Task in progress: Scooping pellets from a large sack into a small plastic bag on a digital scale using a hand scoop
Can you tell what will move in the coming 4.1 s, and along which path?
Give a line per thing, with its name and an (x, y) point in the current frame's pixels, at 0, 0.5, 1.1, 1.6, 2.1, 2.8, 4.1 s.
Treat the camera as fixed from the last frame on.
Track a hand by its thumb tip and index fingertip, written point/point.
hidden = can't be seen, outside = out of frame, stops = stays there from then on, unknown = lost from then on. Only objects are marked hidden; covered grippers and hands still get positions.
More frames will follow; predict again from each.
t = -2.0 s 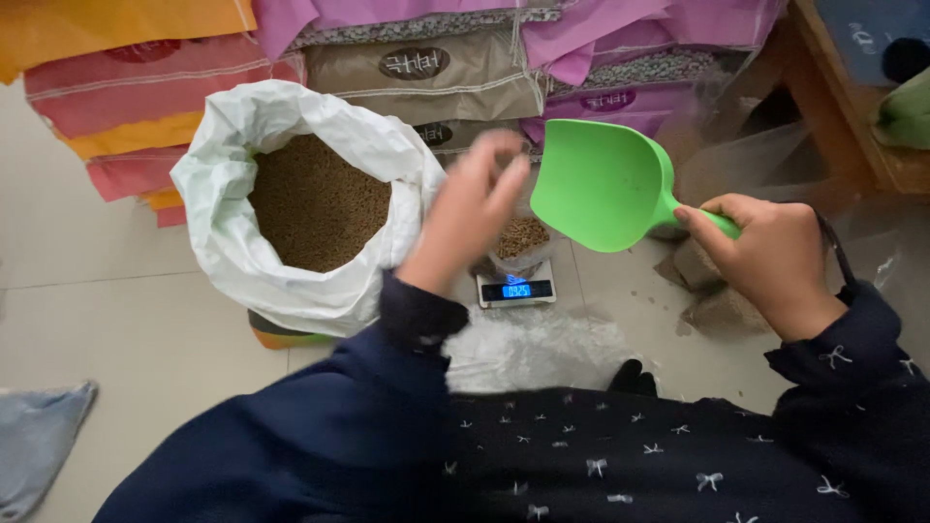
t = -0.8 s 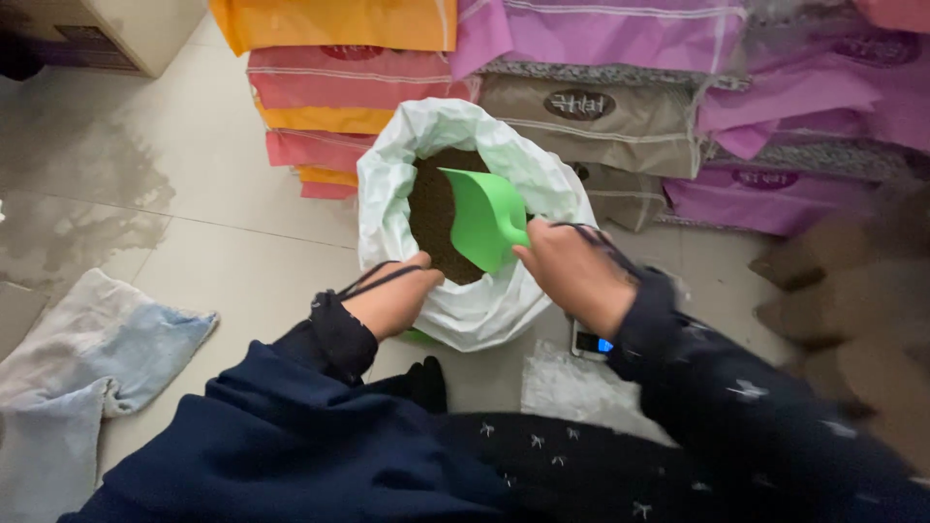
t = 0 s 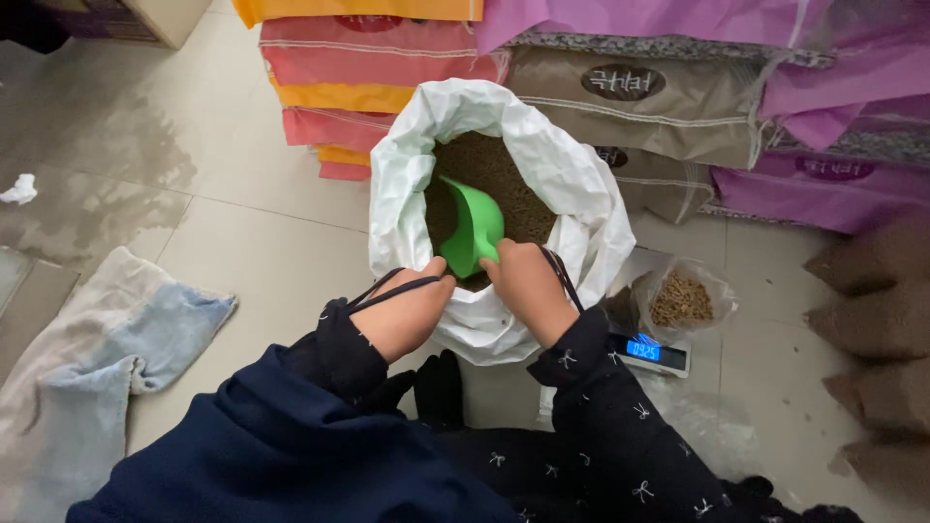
green plastic hand scoop: (471, 228) (481, 220) (514, 206) (521, 200) (498, 226) (482, 208) (482, 211)
right hand: (486, 265)/(506, 265) (501, 264)/(512, 263) (553, 275)/(565, 264) (559, 277)/(573, 264) (502, 264)/(521, 265) (513, 272)/(519, 263) (517, 264)/(525, 259)

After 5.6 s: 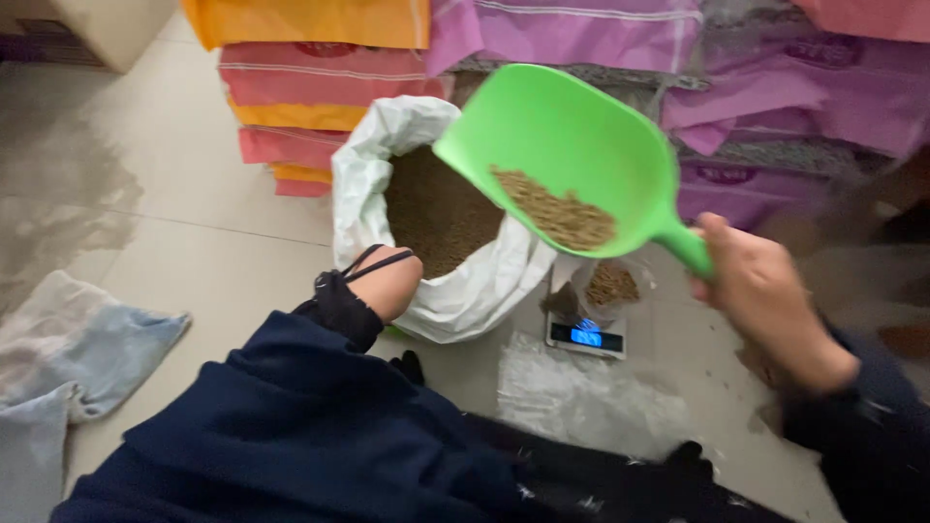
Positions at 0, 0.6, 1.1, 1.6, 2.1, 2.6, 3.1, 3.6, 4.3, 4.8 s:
green plastic hand scoop: (567, 163) (749, 309) (724, 309) (729, 310) (727, 307) (719, 312) (723, 307) (732, 304) (727, 307) (721, 311)
left hand: (402, 280)/(397, 283) (567, 335)/(574, 319) (570, 364)/(576, 334) (573, 346)/(588, 323) (574, 349)/(594, 318) (570, 349)/(575, 339) (568, 345)/(577, 334) (565, 338)/(583, 307) (550, 338)/(556, 331) (543, 340)/(548, 336)
right hand: (707, 223)/(683, 260) (896, 377)/(879, 415) (858, 369)/(850, 409) (856, 367)/(856, 401) (854, 362)/(850, 379) (842, 363)/(848, 381) (849, 361)/(847, 371) (862, 363)/(863, 384) (858, 363)/(861, 369) (847, 365)/(852, 373)

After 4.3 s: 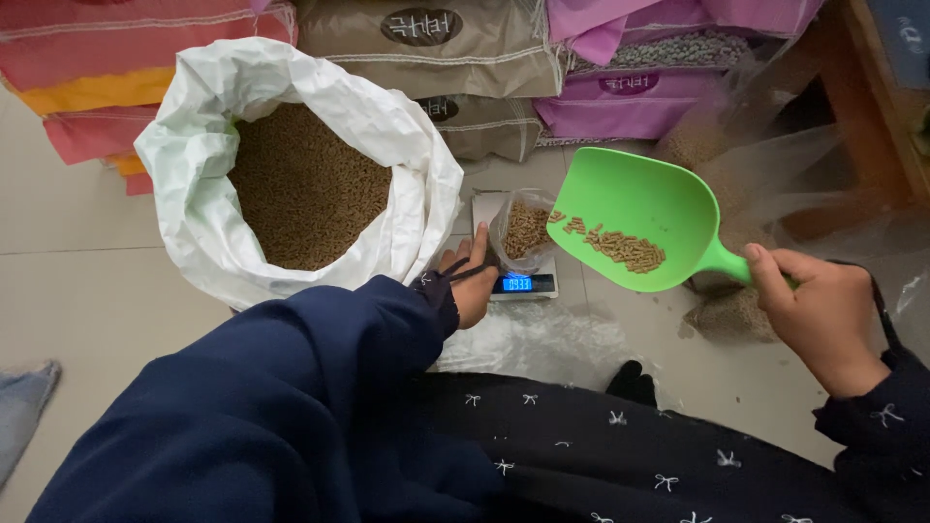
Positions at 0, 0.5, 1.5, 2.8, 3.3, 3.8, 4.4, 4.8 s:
green plastic hand scoop: (639, 221) (634, 225) (634, 222) (631, 222) (626, 220) (626, 216) (637, 188) (591, 178)
left hand: (477, 287)/(482, 279) (471, 291)/(476, 285) (466, 297)/(468, 286) (467, 296)/(467, 288) (481, 286)/(505, 260) (480, 289)/(512, 253) (495, 285)/(530, 219) (253, 212)/(207, 155)
right hand: (759, 251)/(762, 256) (750, 255)/(755, 262) (748, 251)/(752, 258) (742, 251)/(749, 248) (732, 247)/(741, 246) (731, 242)/(739, 238) (763, 225)/(764, 245) (709, 247)/(704, 260)

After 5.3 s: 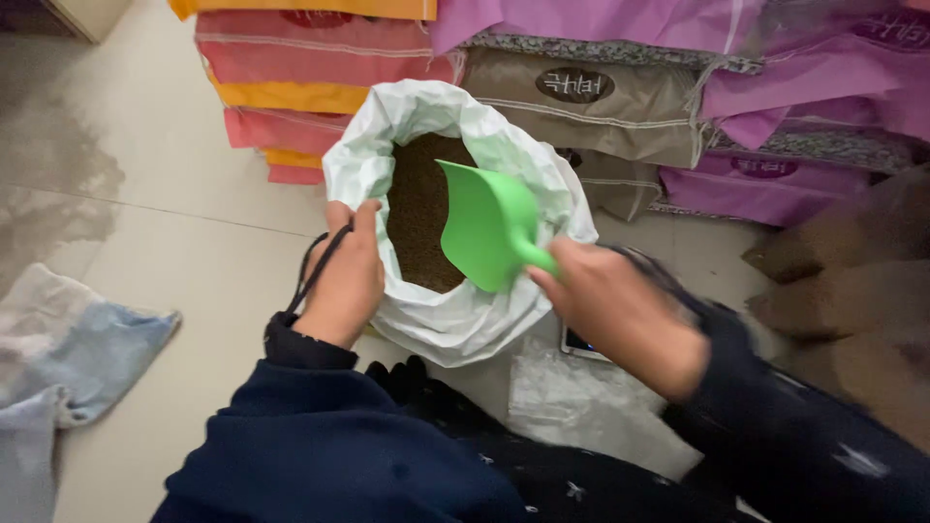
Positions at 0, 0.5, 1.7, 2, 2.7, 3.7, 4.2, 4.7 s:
green plastic hand scoop: (488, 227) (430, 221) (496, 193) (546, 150) (786, 299) (767, 331) (758, 335) (766, 329)
left hand: (371, 249)/(375, 204) (378, 247)/(398, 221) (383, 247)/(381, 210) (384, 244)/(378, 205) (552, 268)/(546, 251) (576, 357)/(594, 327) (573, 358)/(609, 326) (572, 364)/(608, 331)
right hand: (537, 274)/(557, 264) (452, 256)/(471, 254) (574, 273)/(571, 277) (661, 246)/(652, 266) outside/(908, 424) (904, 413)/(896, 415) (896, 412)/(887, 413) (899, 408)/(898, 408)

